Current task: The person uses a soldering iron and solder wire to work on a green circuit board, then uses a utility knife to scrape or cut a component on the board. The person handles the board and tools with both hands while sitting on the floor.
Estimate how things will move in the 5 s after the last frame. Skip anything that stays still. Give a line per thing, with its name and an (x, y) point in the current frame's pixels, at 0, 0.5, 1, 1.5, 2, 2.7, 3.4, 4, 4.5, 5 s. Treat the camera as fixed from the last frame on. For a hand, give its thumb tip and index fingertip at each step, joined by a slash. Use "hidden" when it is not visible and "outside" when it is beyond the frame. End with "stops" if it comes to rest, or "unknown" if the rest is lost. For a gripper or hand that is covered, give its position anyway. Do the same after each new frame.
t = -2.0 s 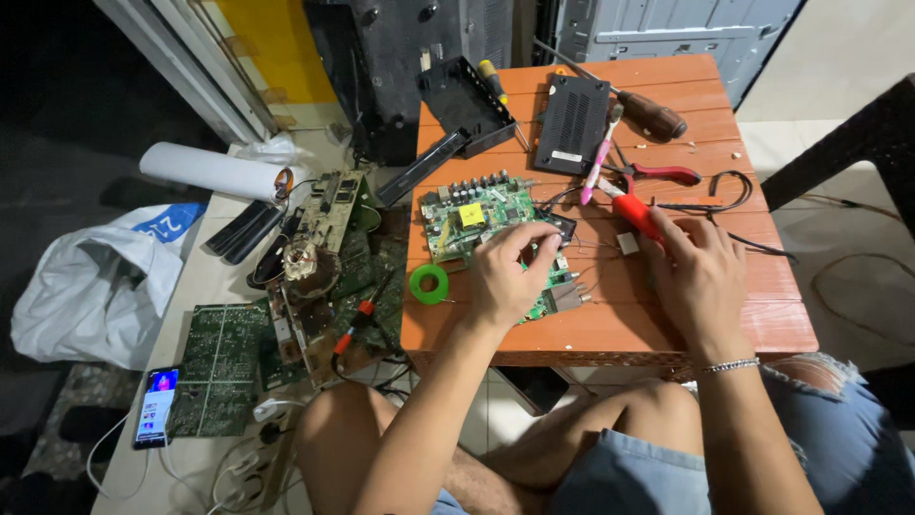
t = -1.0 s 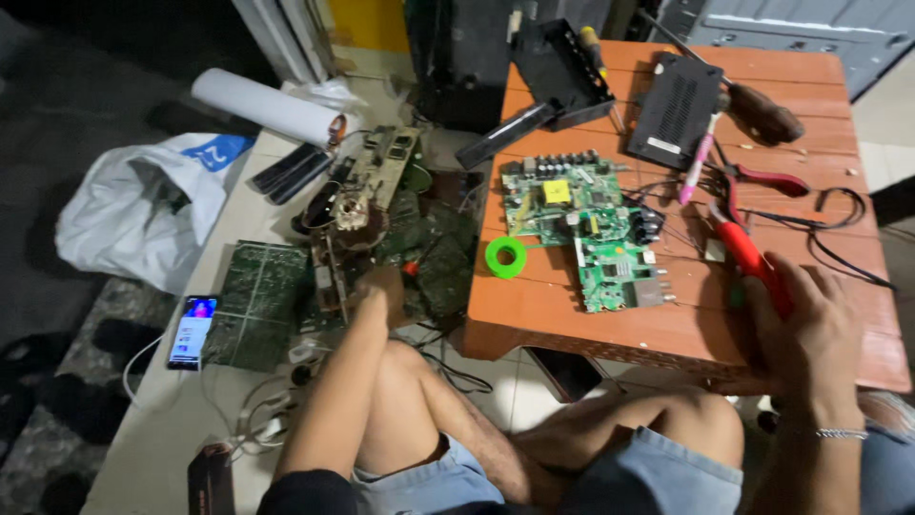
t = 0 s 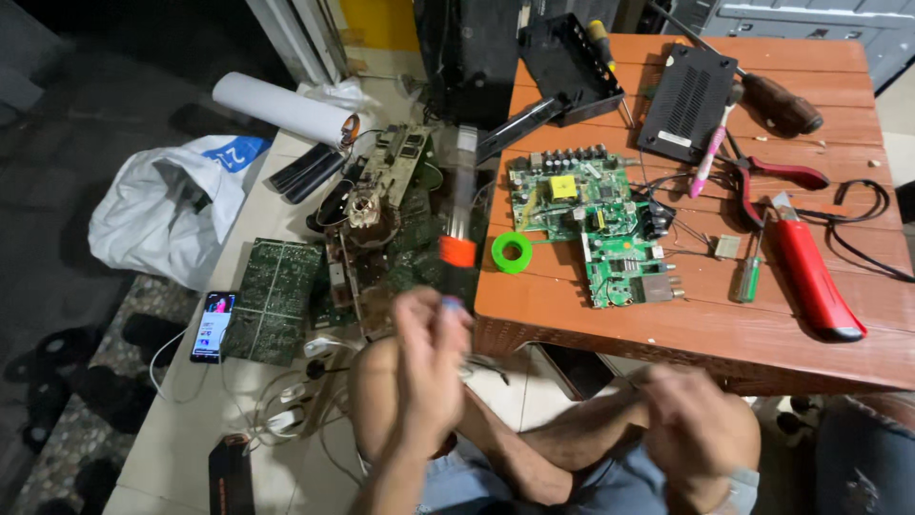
orange and black soldering iron: (456, 265) (653, 343) (673, 319) (688, 326) (782, 311) (775, 313) stops
green solder wire spool: (512, 252) (512, 252) (570, 319) (608, 346) (586, 214) stops
left hand: (448, 311)/(443, 303) (547, 328)/(552, 306) (591, 337)/(581, 288) (650, 363)/(634, 321) (613, 229)/(590, 211) (612, 220)/(595, 207) stops
right hand: (665, 393)/(643, 379) (630, 381)/(634, 385) (635, 362)/(650, 344) (659, 356)/(666, 355) (831, 353)/(825, 310) (828, 332)/(807, 327) (852, 339)/(792, 326) stops

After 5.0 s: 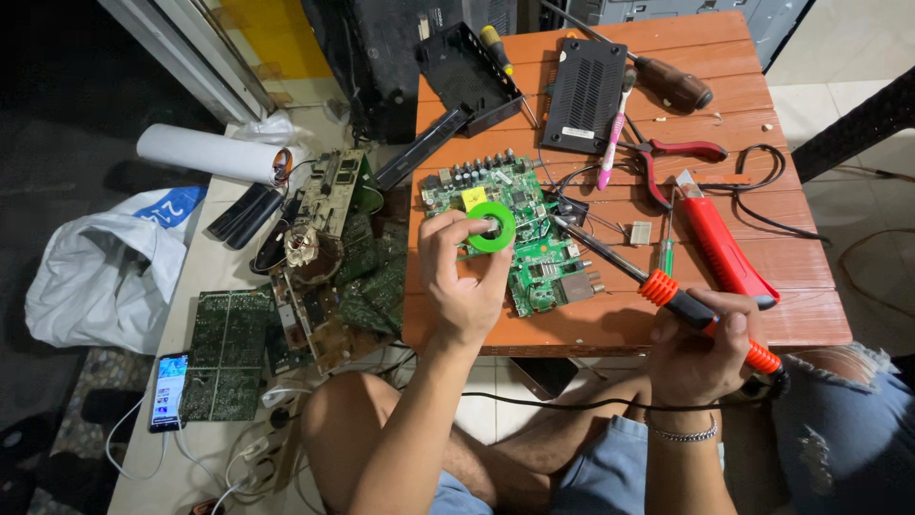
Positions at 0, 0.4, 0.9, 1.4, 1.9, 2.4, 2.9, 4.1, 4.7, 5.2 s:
orange and black soldering iron: (673, 298) (673, 297) (672, 297) (671, 297) (670, 296) (669, 295) (669, 296) (353, 352) (534, 346) (684, 282)
green solder wire spool: (490, 227) (491, 227) (494, 227) (496, 225) (496, 224) (496, 221) (498, 220) (441, 254) stops
green circuit board with yellow transformer: (522, 229) (522, 229) (522, 229) (522, 229) (522, 229) (522, 229) (522, 229) (522, 229) (522, 229) (510, 208)
left hand: (506, 234)/(484, 227) (507, 234)/(485, 226) (509, 234)/(485, 227) (510, 233)/(488, 225) (511, 231)/(487, 224) (512, 230)/(489, 222) (512, 232)/(491, 221) (324, 427)/(296, 407) (405, 367)/(409, 348) (534, 234)/(538, 220)
right hand: (740, 316)/(689, 303) (739, 317)/(689, 302) (739, 314)/(691, 301) (739, 316)/(693, 300) (740, 314)/(689, 300) (742, 314)/(689, 300) (738, 312)/(687, 298) (350, 395)/(344, 359) (525, 417)/(525, 364) (669, 325)/(680, 285)

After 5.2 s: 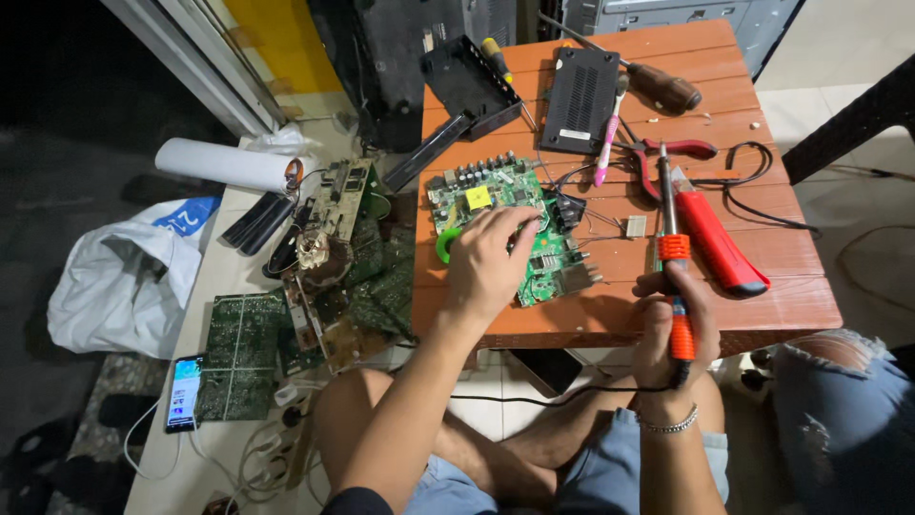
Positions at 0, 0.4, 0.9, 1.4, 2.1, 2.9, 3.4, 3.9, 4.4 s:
orange and black soldering iron: (675, 262) (610, 239) (605, 236) (604, 236) (615, 243) (623, 315) (648, 323) (696, 299) (663, 304)
green solder wire spool: (448, 245) (448, 245) (448, 245) (448, 245) (459, 255) (551, 341) (490, 289) (501, 248) (508, 248)
left hand: (535, 222)/(539, 209) (533, 225)/(546, 227) (549, 234)/(548, 232) (544, 237)/(547, 236) (467, 261)/(467, 237) (577, 363)/(562, 316) (512, 299)/(488, 277) (519, 254)/(498, 237) (519, 254)/(506, 236)
right hand: (662, 301)/(672, 265) (571, 286)/(596, 239) (567, 280)/(589, 237) (566, 280)/(586, 239) (580, 284)/(602, 250) (603, 334)/(618, 336) (626, 363)/(636, 336) (719, 318)/(712, 299) (700, 303)/(684, 307)

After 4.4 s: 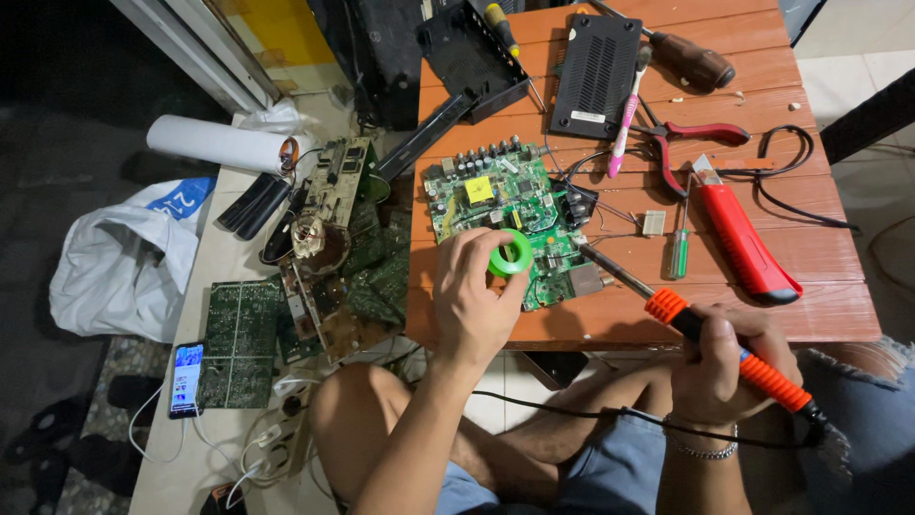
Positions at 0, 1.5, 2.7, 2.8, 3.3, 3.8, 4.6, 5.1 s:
orange and black soldering iron: (681, 316) (662, 312) (658, 312) (658, 312) (658, 312) (659, 310) (659, 314) (708, 275)
green solder wire spool: (509, 253) (516, 264) (516, 264) (516, 264) (516, 263) (501, 261) (447, 289) (446, 290)
left hand: (522, 258)/(508, 241) (522, 262)/(518, 249) (520, 265)/(518, 251) (521, 264)/(517, 250) (522, 263)/(518, 250) (519, 264)/(495, 249) (463, 297)/(440, 279) (473, 308)/(424, 271)
right hand: (723, 317)/(704, 320) (686, 307)/(688, 314) (683, 305)/(686, 316) (683, 304)/(684, 315) (684, 304)/(684, 315) (686, 303)/(685, 313) (683, 312)/(678, 310) (680, 300)/(699, 266)

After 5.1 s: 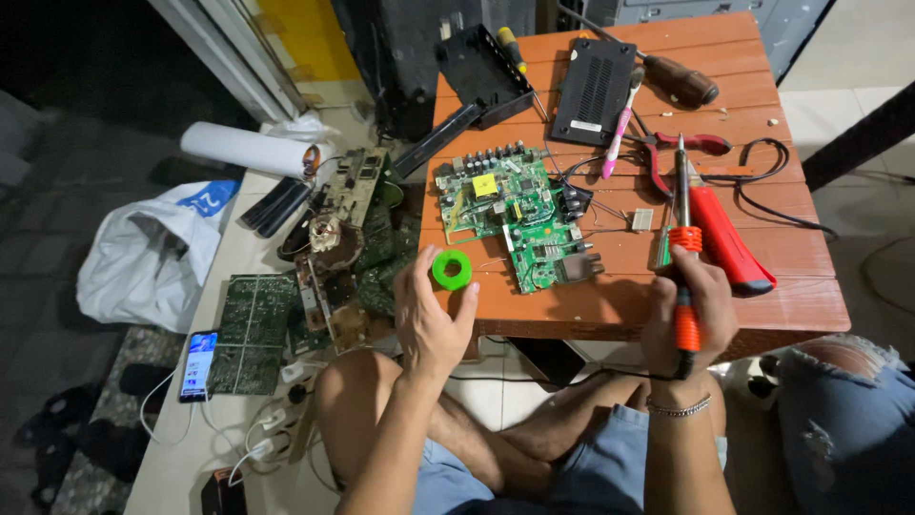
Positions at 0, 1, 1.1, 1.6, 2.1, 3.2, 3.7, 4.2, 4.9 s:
orange and black soldering iron: (686, 253) (658, 234) (636, 228) (592, 209) (630, 228) (534, 106) (566, 117) (631, 103) (630, 115)
green circuit board with yellow transformer: (515, 212) (535, 234) (526, 233) (534, 211) (536, 223) (521, 222) (537, 230) (551, 226) (561, 235)
left hand: (476, 285)/(433, 248) (556, 212)/(549, 198) (555, 213)/(549, 213) (523, 183)/(513, 157) (533, 190)/(539, 192) (495, 255)/(478, 227) (587, 341)/(560, 268) (542, 229)/(544, 216) (554, 213)/(549, 214)
right hand: (661, 275)/(679, 247) (604, 268)/(643, 233) (586, 262)/(617, 225) (549, 274)/(576, 206) (579, 285)/(615, 233) (530, 160)/(519, 110) (574, 165)/(549, 121) (601, 150)/(616, 107) (617, 148)/(621, 115)

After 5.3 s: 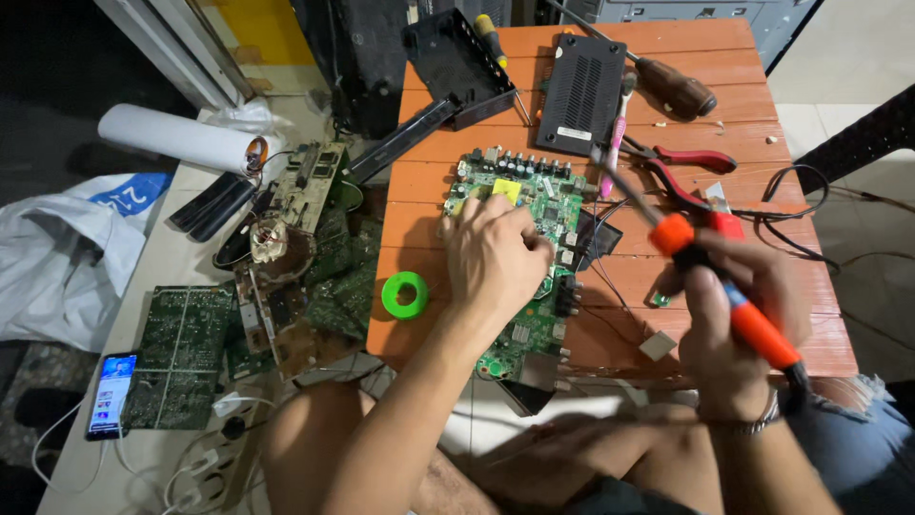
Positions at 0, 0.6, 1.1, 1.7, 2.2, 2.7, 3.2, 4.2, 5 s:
orange and black soldering iron: (686, 250) (643, 296) (637, 294) (638, 296) (636, 295) (632, 296) stops
right hand: (705, 269)/(708, 242) (666, 300)/(658, 284) (659, 298)/(653, 284) (660, 301)/(654, 287) (659, 298)/(652, 288) (651, 301)/(645, 292) (654, 298)/(644, 288) (652, 304)/(643, 291) (646, 306)/(642, 293)

